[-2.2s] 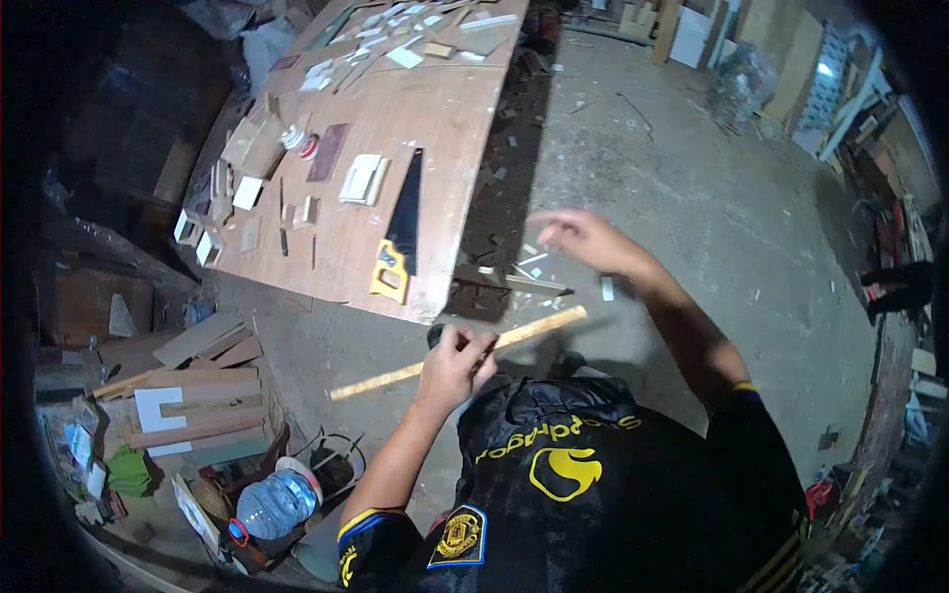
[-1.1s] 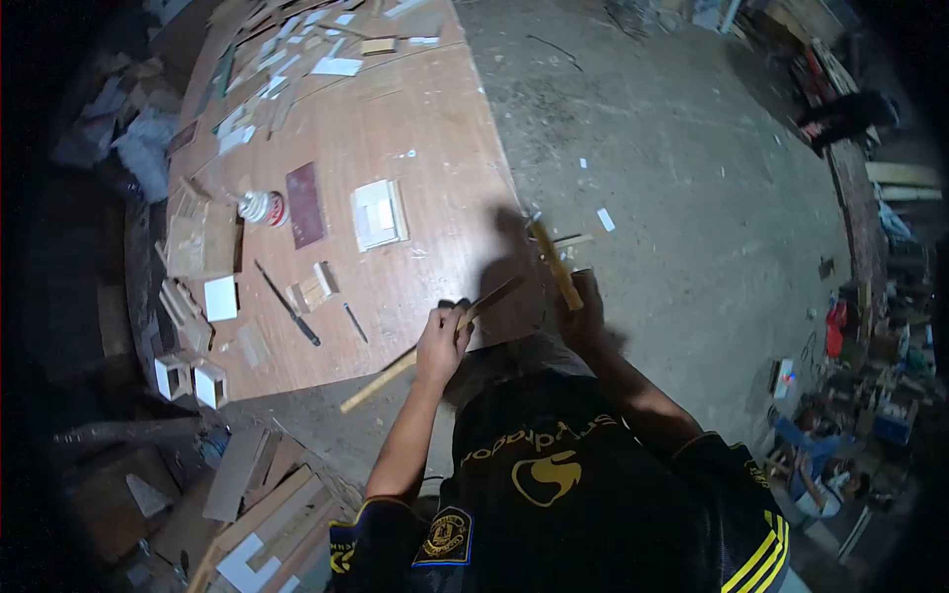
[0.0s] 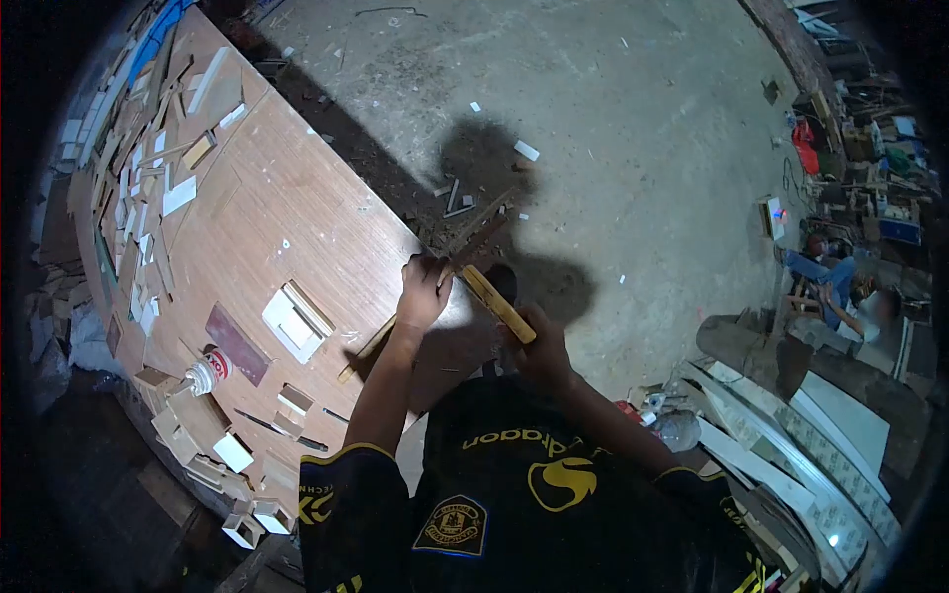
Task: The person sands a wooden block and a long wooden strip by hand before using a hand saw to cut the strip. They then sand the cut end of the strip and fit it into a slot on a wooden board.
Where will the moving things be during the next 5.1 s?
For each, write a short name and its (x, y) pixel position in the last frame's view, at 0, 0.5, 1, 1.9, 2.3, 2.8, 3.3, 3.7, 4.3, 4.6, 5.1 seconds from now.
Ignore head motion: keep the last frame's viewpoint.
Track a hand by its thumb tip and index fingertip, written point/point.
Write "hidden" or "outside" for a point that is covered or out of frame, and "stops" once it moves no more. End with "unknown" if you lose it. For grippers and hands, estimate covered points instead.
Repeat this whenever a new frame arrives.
hand saw with yellow handle: (469, 276) (462, 276) (459, 274) (459, 276) (488, 305) (517, 333) (511, 326) (514, 325) (490, 307) (481, 299) (497, 309)
right hand: (503, 329)/(514, 323) (498, 330)/(509, 318) (499, 325)/(512, 314) (496, 327)/(508, 321) (522, 360)/(538, 357) (551, 393)/(570, 390) (555, 390)/(572, 386) (550, 392)/(570, 383) (530, 378)/(550, 371) (518, 365)/(541, 360) (539, 378)/(551, 373)

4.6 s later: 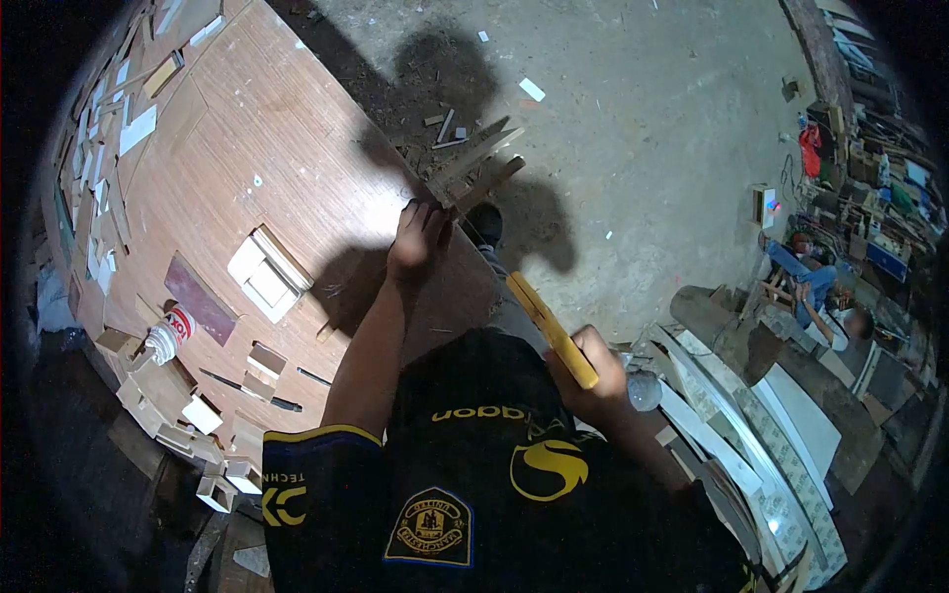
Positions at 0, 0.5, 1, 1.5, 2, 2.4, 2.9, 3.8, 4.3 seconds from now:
hand saw with yellow handle: (513, 279) (525, 289) (543, 285) (529, 292) (515, 289) (515, 290) (513, 284) stops
left hand: (445, 224)/(446, 213) (446, 225)/(447, 215) (450, 222)/(449, 209) (448, 224)/(453, 209) (447, 224)/(452, 209) (447, 221)/(450, 209) (448, 223)/(450, 209) (450, 227)/(449, 214) (436, 204)/(433, 199)
right hand: (544, 356)/(569, 353) (562, 370)/(578, 367) (578, 366)/(591, 362) (558, 369)/(578, 365) (543, 369)/(564, 367) (543, 369)/(563, 365) (546, 360)/(564, 360) stops

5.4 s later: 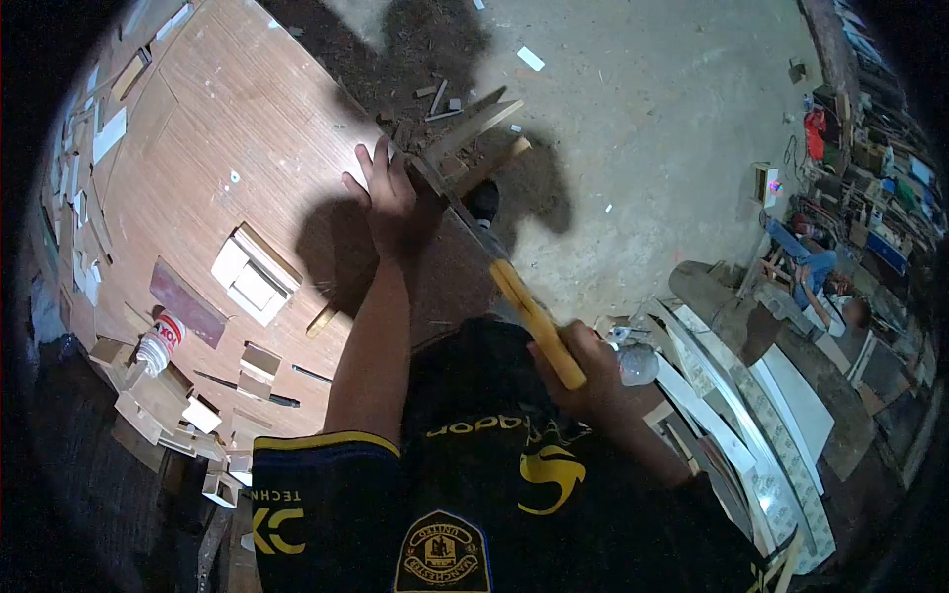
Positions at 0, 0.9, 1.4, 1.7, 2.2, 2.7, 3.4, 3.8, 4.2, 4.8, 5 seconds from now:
hand saw with yellow handle: (498, 267) (514, 269) (493, 249) (490, 249) (509, 269) (485, 242) (495, 254) (497, 248) (494, 246) (494, 241) (487, 248)
left hand: (403, 171)/(397, 154) (401, 167)/(399, 151) (416, 174)/(399, 152) (429, 175)/(403, 153) (435, 175)/(400, 151) (435, 171)/(403, 155) (439, 172)/(400, 151) (429, 169)/(406, 156) (434, 169)/(404, 156) (408, 166)/(391, 151) (411, 167)/(391, 150)
right hand: (538, 355)/(557, 345) (542, 357)/(569, 349) (529, 338)/(550, 332) (526, 336)/(548, 328) (542, 359)/(565, 347) (520, 329)/(543, 318) (538, 345)/(560, 331) (539, 337)/(562, 321) (541, 336)/(564, 323) (532, 327)/(558, 320) (532, 335)/(557, 332)

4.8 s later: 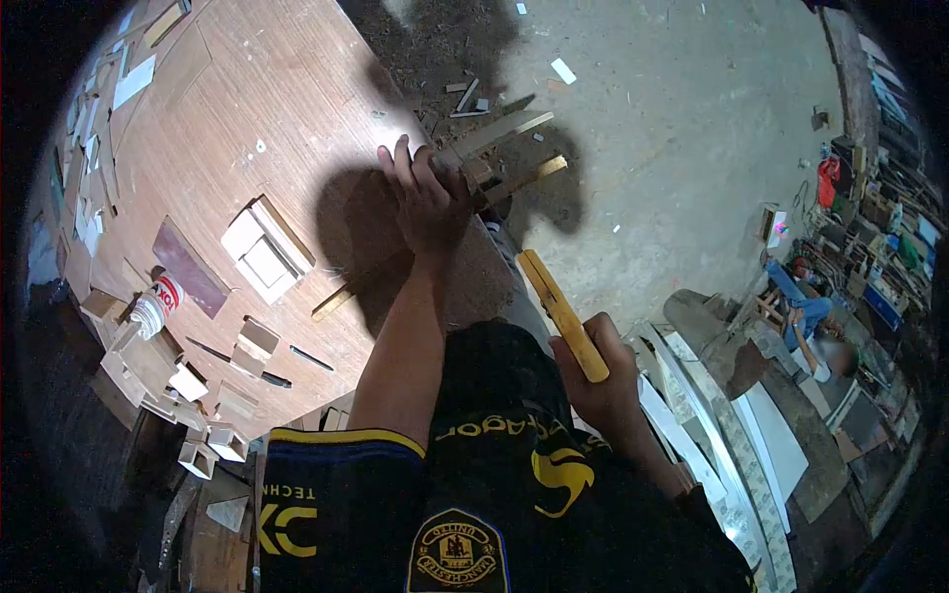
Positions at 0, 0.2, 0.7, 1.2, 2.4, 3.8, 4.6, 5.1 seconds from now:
hand saw with yellow handle: (526, 256) (519, 262) (543, 287) (518, 265) (530, 269) (529, 273) (533, 270) (550, 293)
right hand: (551, 344)/(577, 340) (551, 352)/(575, 352) (569, 372)/(588, 373) (544, 351)/(566, 351) (546, 358)/(569, 351) (556, 371)/(575, 359) (558, 360)/(579, 359) (573, 381)/(597, 372)

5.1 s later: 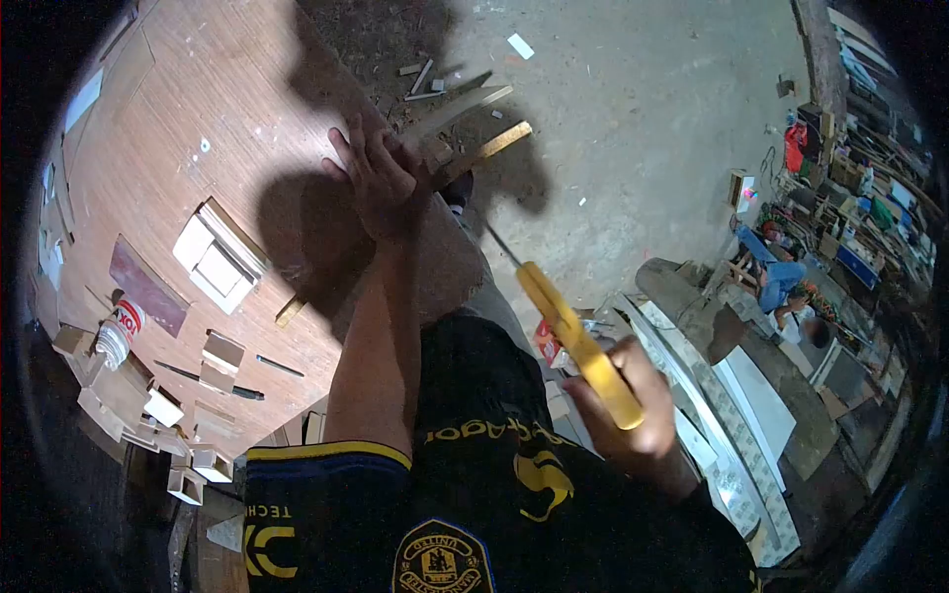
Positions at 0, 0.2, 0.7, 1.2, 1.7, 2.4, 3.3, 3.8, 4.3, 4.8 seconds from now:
hand saw with yellow handle: (526, 271) (501, 246) (521, 253) (535, 277) (520, 261) (523, 277) (534, 292) (528, 286) (603, 278) (598, 306)
long wooden strip: (397, 218) (398, 218) (398, 218) (395, 220) (394, 220) (434, 207) (442, 210) (441, 211) (348, 257) (348, 257)
short wooden strip piece: hidden hidden hidden hidden hidden hidden hidden hidden (515, 108) (468, 74)
left hand: (402, 145)/(380, 127) (406, 144)/(385, 126) (401, 145)/(380, 126) (399, 148)/(377, 131) (403, 146)/(379, 129) (513, 151)/(480, 144) (515, 146)/(488, 146) (513, 145)/(493, 142) (528, 89)/(522, 106) (468, 49)/(475, 64)
right hand: (561, 366)/(587, 354) (536, 356)/(562, 328) (555, 361)/(584, 346) (573, 402)/(602, 375) (555, 378)/(589, 348) (556, 414)/(587, 375) (554, 447)/(601, 405) (553, 419)/(585, 380) (627, 393)/(645, 370) (625, 383)/(639, 388)

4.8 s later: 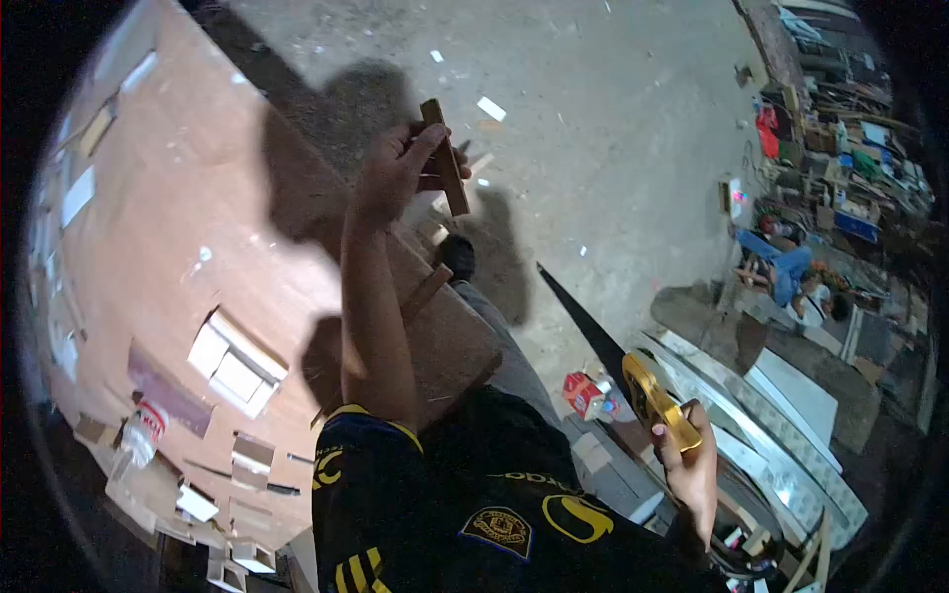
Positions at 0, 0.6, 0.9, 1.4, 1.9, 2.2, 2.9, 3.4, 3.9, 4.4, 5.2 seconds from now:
hand saw with yellow handle: (617, 359) (493, 285) (350, 284) (256, 241) (256, 244) (252, 259) stops
short wooden strip piece: (445, 157) (374, 508) (418, 527) (409, 562) (237, 484) (224, 487) (227, 462) (238, 487) (265, 516) (271, 518) (369, 460)
small rectangular wooden block: (98, 129) (98, 129) (98, 129) (98, 129) (98, 129) (98, 129) (89, 141) (125, 196) (140, 222) (104, 226) (386, 394)
thin flat wooden board: hidden hidden hidden (114, 187) (114, 187) (114, 187) (114, 187) (141, 215) (130, 217) (112, 268) (404, 423)
left hand: (440, 131)/(450, 145) (386, 516)/(384, 481) (415, 532)/(411, 512) (396, 565)/(392, 551) (232, 489)/(234, 466) (213, 482)/(215, 464) (224, 464)/(226, 444) (233, 487)/(233, 470) (259, 517)/(261, 503) (265, 516)/(273, 508) (379, 454)/(374, 444)
right hand: (658, 428)/(672, 429) (592, 418)/(603, 402) (476, 382)/(465, 374) (339, 333)/(336, 323) (323, 340)/(319, 333) (179, 268)/(176, 258) (95, 150)/(86, 127) (130, 212)/(111, 184) (152, 240)/(125, 212) (113, 260)/(94, 216) (416, 417)/(380, 375)

